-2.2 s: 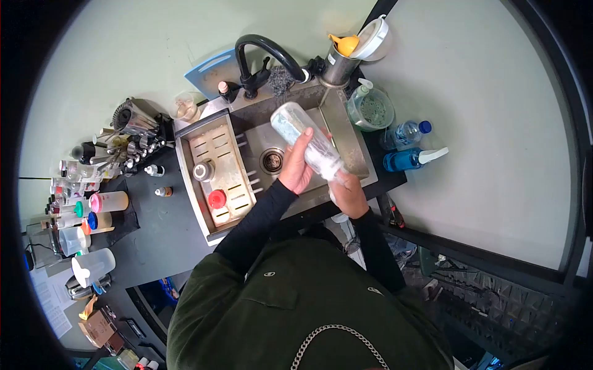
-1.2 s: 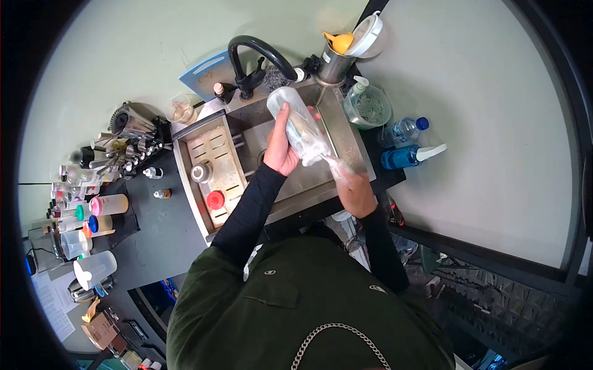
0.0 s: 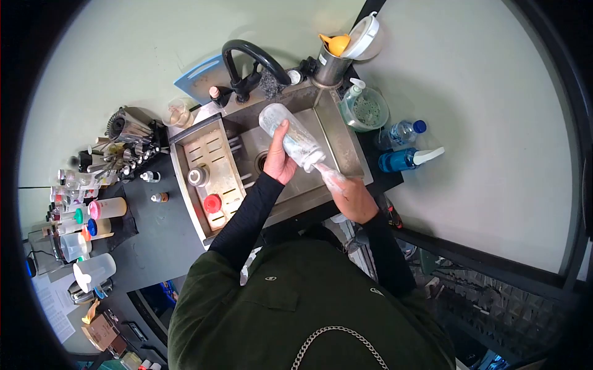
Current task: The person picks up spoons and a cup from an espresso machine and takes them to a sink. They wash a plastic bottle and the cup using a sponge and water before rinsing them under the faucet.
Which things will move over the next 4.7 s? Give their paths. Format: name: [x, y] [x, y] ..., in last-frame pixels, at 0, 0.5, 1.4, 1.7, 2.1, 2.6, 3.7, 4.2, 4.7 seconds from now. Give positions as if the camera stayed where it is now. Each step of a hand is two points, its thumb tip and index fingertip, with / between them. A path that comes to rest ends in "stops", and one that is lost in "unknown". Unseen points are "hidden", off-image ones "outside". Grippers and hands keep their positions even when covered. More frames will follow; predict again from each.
clear plastic squeeze bottle: [291, 137] [302, 133] [290, 134] [278, 123] [285, 123] [306, 129] [307, 127] [304, 128] [300, 135]
yellow and green sponge: [296, 142] [296, 127] [282, 128] [268, 116] [272, 113] [296, 115] [309, 123] [308, 137] [295, 129]
thin metal tongs: [318, 166] [328, 167] [317, 167] [310, 161] [323, 153] [327, 174] [325, 174] [328, 165] [320, 174]
left hand: [284, 122]/[297, 123] [292, 123]/[303, 120] [287, 121]/[296, 122] [278, 116]/[285, 116] [273, 116]/[296, 113] [298, 123]/[313, 121] [298, 123]/[310, 119] [295, 122]/[306, 122] [301, 130]/[291, 130]
right hand: [329, 182]/[323, 172] [332, 180]/[323, 163] [335, 189]/[328, 176] [341, 188]/[329, 169] [331, 181]/[329, 167] [331, 192]/[321, 177] [327, 190]/[319, 169] [332, 187]/[329, 164] [322, 186]/[323, 181]

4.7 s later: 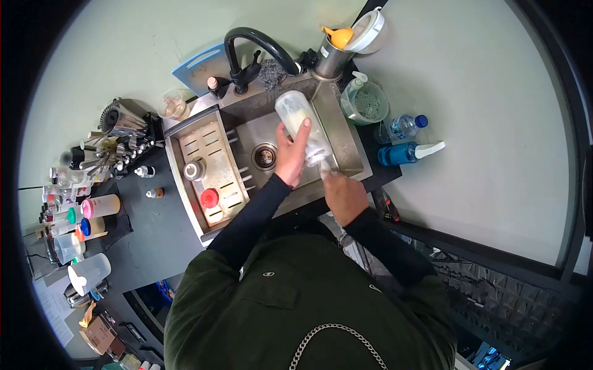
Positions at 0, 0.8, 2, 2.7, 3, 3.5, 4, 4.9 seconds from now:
clear plastic squeeze bottle: [303, 128] [301, 132] [301, 127] [291, 130] [310, 138] [314, 136] [310, 144] [310, 153]
yellow and green sponge: [298, 121] [289, 117] [290, 114] [277, 121] [301, 124] [307, 120] [297, 125] [296, 136]
left hand: [306, 122]/[293, 122] [290, 128]/[309, 131] [302, 122]/[297, 124] [297, 122]/[299, 128] [320, 134]/[309, 137] [317, 143]/[315, 136] [310, 128]/[301, 121] [301, 132]/[304, 132]
right hand: [325, 179]/[326, 174] [323, 170]/[319, 171] [333, 178]/[330, 153] [330, 179]/[323, 156] [331, 173]/[334, 174] [333, 172]/[333, 178] [325, 183]/[325, 188] [326, 186]/[328, 187]

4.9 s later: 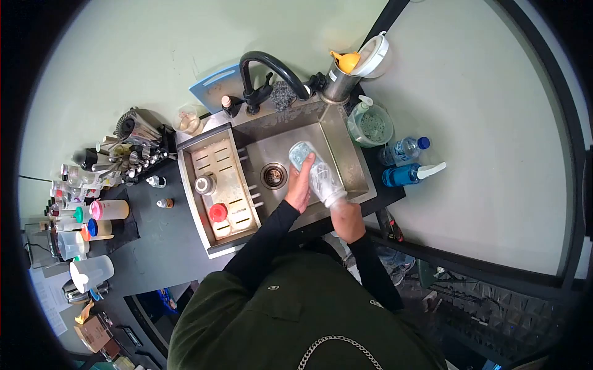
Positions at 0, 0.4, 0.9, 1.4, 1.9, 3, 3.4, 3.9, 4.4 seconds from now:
clear plastic squeeze bottle: [317, 173] [316, 169] [319, 166] [328, 168] [306, 160] [270, 171] [286, 166] [295, 166] [280, 155]
yellow and green sponge: [304, 156] [303, 151] [307, 148] [316, 149] [314, 170] [278, 173] [296, 171] [304, 179] [315, 186]
thin metal tongs: hidden hidden [341, 202] [336, 198] [331, 194] [315, 159] hidden hidden hidden
left hand: [309, 153]/[312, 153] [312, 150]/[314, 149] [317, 145]/[318, 144] [327, 148]/[327, 146] [304, 141]/[304, 138] [254, 160]/[268, 158] [277, 151]/[285, 153] [293, 151]/[291, 150] [273, 141]/[271, 139]
right hand: [332, 205]/[333, 206] [332, 197]/[334, 202] [337, 207]/[338, 203] [342, 205]/[343, 203] [346, 209]/[339, 193] [325, 165]/[323, 161] [300, 193]/[302, 180] [312, 198]/[319, 208] [322, 194]/[320, 193]

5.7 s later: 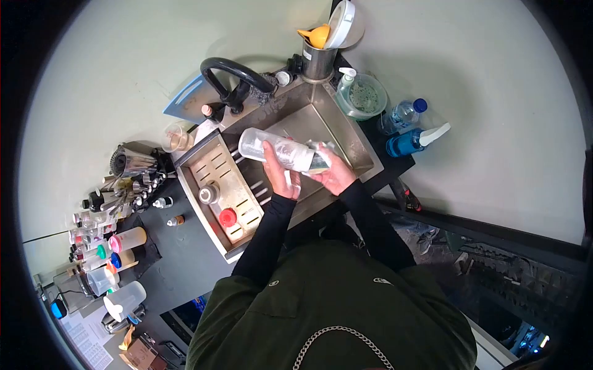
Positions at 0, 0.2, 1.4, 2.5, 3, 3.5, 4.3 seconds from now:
clear plastic squeeze bottle: [276, 150] [274, 144] [348, 198] [301, 169] [297, 153] [294, 144] [273, 152]
yellow and green sponge: [318, 162] [318, 169] [363, 167] [316, 156] [308, 149] [320, 140] [335, 160]
left hand: [264, 144]/[278, 139] [260, 147]/[272, 133] [361, 211]/[337, 168] [304, 175]/[285, 147] [283, 144]/[305, 145] [295, 147]/[287, 135] [294, 161]/[271, 148]
right hand: [322, 147]/[311, 147] [322, 154]/[310, 156] [360, 171]/[348, 165] [313, 176]/[310, 156] [304, 168]/[297, 150] [327, 144]/[311, 136] [352, 151]/[335, 149]

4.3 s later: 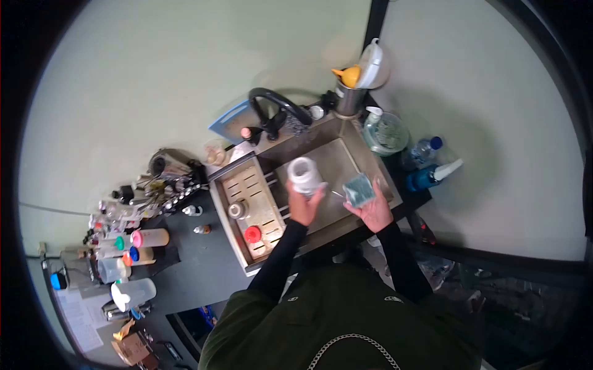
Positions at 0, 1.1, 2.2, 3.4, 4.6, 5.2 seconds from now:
clear plastic squeeze bottle: [305, 178] [304, 189] [310, 190] [313, 214] stops
yellow and green sponge: [359, 190] hidden [350, 169] [343, 179] stops
left hand: [323, 188]/[303, 174] [317, 200]/[296, 182] [319, 187]/[304, 174] [324, 210]/[308, 192] [318, 205]/[317, 190] [317, 205]/[319, 190]
right hand: [374, 182]/[360, 180] [397, 128]/[399, 129] [351, 181]/[340, 166] [343, 198]/[332, 184] [340, 180]/[333, 168] [338, 183]/[329, 169]

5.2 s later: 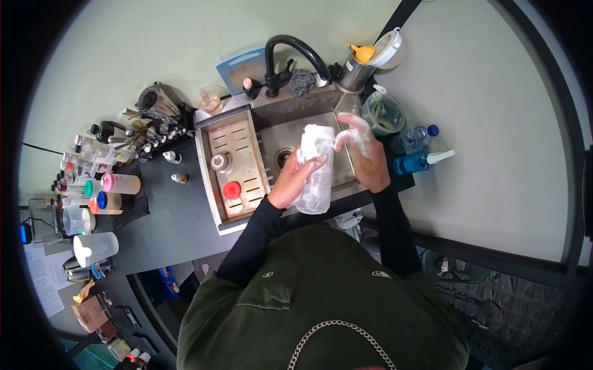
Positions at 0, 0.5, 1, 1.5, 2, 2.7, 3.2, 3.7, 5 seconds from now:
clear plastic squeeze bottle: [315, 169] [307, 172] [309, 174] [313, 167] [318, 145] [311, 141] [322, 152] [334, 163] [323, 135]
yellow and green sponge: [357, 136] [346, 138] [347, 126] [352, 130] [356, 126] [358, 120] [366, 129] [381, 131] [374, 138]
left hand: [320, 158]/[320, 145] [310, 158]/[312, 142] [315, 159]/[319, 144] [331, 167]/[319, 133] [330, 163]/[316, 118] [323, 163]/[332, 114] [337, 158]/[316, 109] [334, 157]/[329, 128] [334, 154]/[332, 111]
right hand: [347, 138]/[341, 122] [339, 145]/[329, 133] [340, 141]/[325, 131] [354, 146]/[336, 132] [360, 147]/[351, 136] [360, 136]/[346, 122] [360, 144]/[349, 129] [365, 135]/[363, 123] [366, 149]/[362, 132]

